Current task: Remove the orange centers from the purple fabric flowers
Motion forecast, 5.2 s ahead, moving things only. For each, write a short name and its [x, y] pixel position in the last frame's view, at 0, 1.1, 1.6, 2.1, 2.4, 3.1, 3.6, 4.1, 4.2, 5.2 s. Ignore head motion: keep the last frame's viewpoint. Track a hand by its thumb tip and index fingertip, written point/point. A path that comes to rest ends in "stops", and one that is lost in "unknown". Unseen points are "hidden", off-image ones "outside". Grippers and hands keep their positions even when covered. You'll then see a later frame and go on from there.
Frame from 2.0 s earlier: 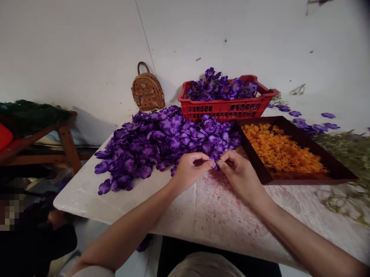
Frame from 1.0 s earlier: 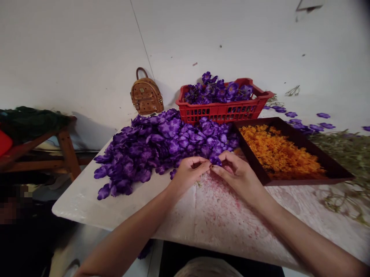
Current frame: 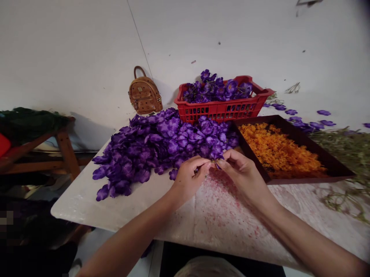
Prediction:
purple flower sprig with green stem: [216, 159] [202, 165] [197, 167] [195, 172] [195, 184] [205, 174] stops
purple fabric flower with orange center: hidden hidden [215, 162] [211, 164] [219, 157] [227, 152] [222, 155] [216, 158] [215, 158] [218, 163]
left hand: [210, 163]/[213, 171] [198, 158]/[197, 153] [211, 164]/[214, 165] [210, 163]/[211, 168] [199, 188]/[192, 200] [210, 158]/[211, 160] [209, 156]/[210, 157] [212, 151]/[212, 161] [212, 154]/[209, 159] [217, 160]/[213, 162]
right hand: [217, 160]/[224, 168] [215, 170]/[213, 170] [214, 161]/[217, 166] [214, 166]/[213, 170] [222, 158]/[223, 164] [227, 152]/[231, 160] [224, 153]/[230, 159] [219, 159]/[219, 165] [219, 159]/[220, 164] [219, 162]/[222, 169]

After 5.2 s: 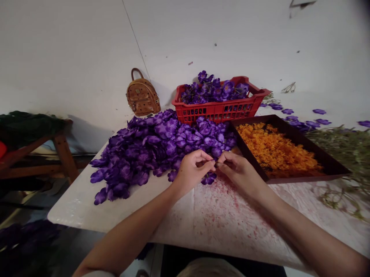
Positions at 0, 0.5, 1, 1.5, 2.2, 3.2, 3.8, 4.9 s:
purple fabric flower with orange center: [216, 163] [215, 161] [215, 160] [217, 163] [215, 162] [217, 158] [208, 160] [212, 160]
left hand: [215, 161]/[211, 162] [218, 160]/[212, 162] [212, 161]/[214, 161] [213, 161]/[213, 166] [211, 162]/[208, 169] [175, 167]/[177, 169] [194, 160]/[191, 170] [209, 162]/[209, 163]
right hand: [217, 163]/[220, 170] [216, 162]/[221, 170] [218, 160]/[224, 167] [218, 157]/[222, 164] [214, 164]/[219, 169] [213, 162]/[221, 169] [209, 160]/[214, 165] [213, 160]/[220, 166]

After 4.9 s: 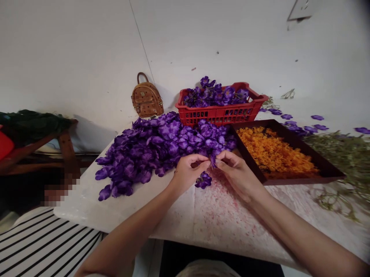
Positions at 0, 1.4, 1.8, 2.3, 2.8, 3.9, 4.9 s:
purple fabric flower with orange center: [213, 160] [214, 160] [216, 159] [214, 160] [217, 157] [215, 167] [209, 171]
left hand: [210, 162]/[210, 163] [208, 159]/[209, 157] [203, 154]/[207, 157] [207, 166]/[209, 174] [210, 162]/[213, 164] [207, 164]/[210, 168] [207, 172]/[207, 175]
right hand: [214, 160]/[220, 166] [218, 159]/[225, 162] [219, 160]/[226, 161] [215, 160]/[221, 167] [218, 159]/[225, 166] [214, 162]/[221, 172] [241, 158]/[236, 160]

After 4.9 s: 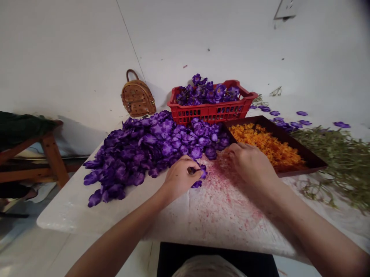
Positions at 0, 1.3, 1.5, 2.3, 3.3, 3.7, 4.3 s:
purple fabric flower with orange center: hidden [215, 154] [217, 153] [212, 156] [215, 153] [203, 153] [204, 153]
left hand: [201, 170]/[201, 173] [212, 155]/[215, 157] [213, 155]/[214, 158] [212, 153]/[212, 158] [200, 149]/[204, 150] [199, 151]/[202, 151] [204, 152]/[202, 153]
right hand: [233, 154]/[228, 156] [216, 154]/[217, 156] [217, 153]/[220, 156] [214, 157]/[213, 160] [216, 151]/[218, 158] [204, 152]/[208, 158] [207, 152]/[210, 160]

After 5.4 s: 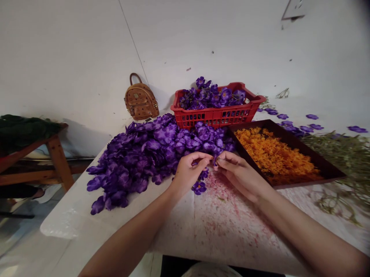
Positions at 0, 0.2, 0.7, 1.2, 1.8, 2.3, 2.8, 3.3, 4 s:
left hand: [210, 159]/[213, 160] [211, 162]/[213, 163] [213, 161]/[213, 166] [216, 161]/[211, 167] [211, 161]/[211, 166] [211, 160]/[212, 161] [211, 160]/[211, 161] [215, 159]/[213, 164] [216, 161]/[213, 167]
right hand: [215, 159]/[222, 167] [216, 161]/[223, 168] [216, 159]/[218, 164] [209, 168]/[212, 162] [216, 163]/[215, 167] [217, 162]/[219, 168] [216, 163]/[218, 169] [220, 157]/[223, 167] [213, 167]/[215, 164]

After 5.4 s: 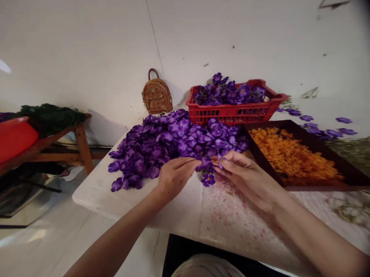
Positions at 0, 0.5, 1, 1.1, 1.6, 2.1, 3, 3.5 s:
purple flower sprig with green stem: [207, 178] [207, 178] [207, 178] [207, 178] [207, 178] [207, 178] [208, 177] [212, 170]
purple fabric flower with orange center: [220, 161] [226, 158] [226, 158] [225, 158] [220, 158] [222, 159] [230, 155] [236, 154]
left hand: [195, 166]/[202, 164] [221, 162]/[217, 167] [218, 157]/[221, 159] [221, 161]/[222, 159] [222, 157]/[215, 163] [223, 158]/[216, 167] [200, 176]/[204, 176] [209, 160]/[209, 164]
right hand: [220, 161]/[226, 167] [228, 160]/[230, 166] [227, 158]/[232, 165] [227, 158]/[232, 165] [227, 156]/[227, 163] [220, 163]/[223, 163] [230, 156]/[237, 163] [234, 152]/[238, 162]

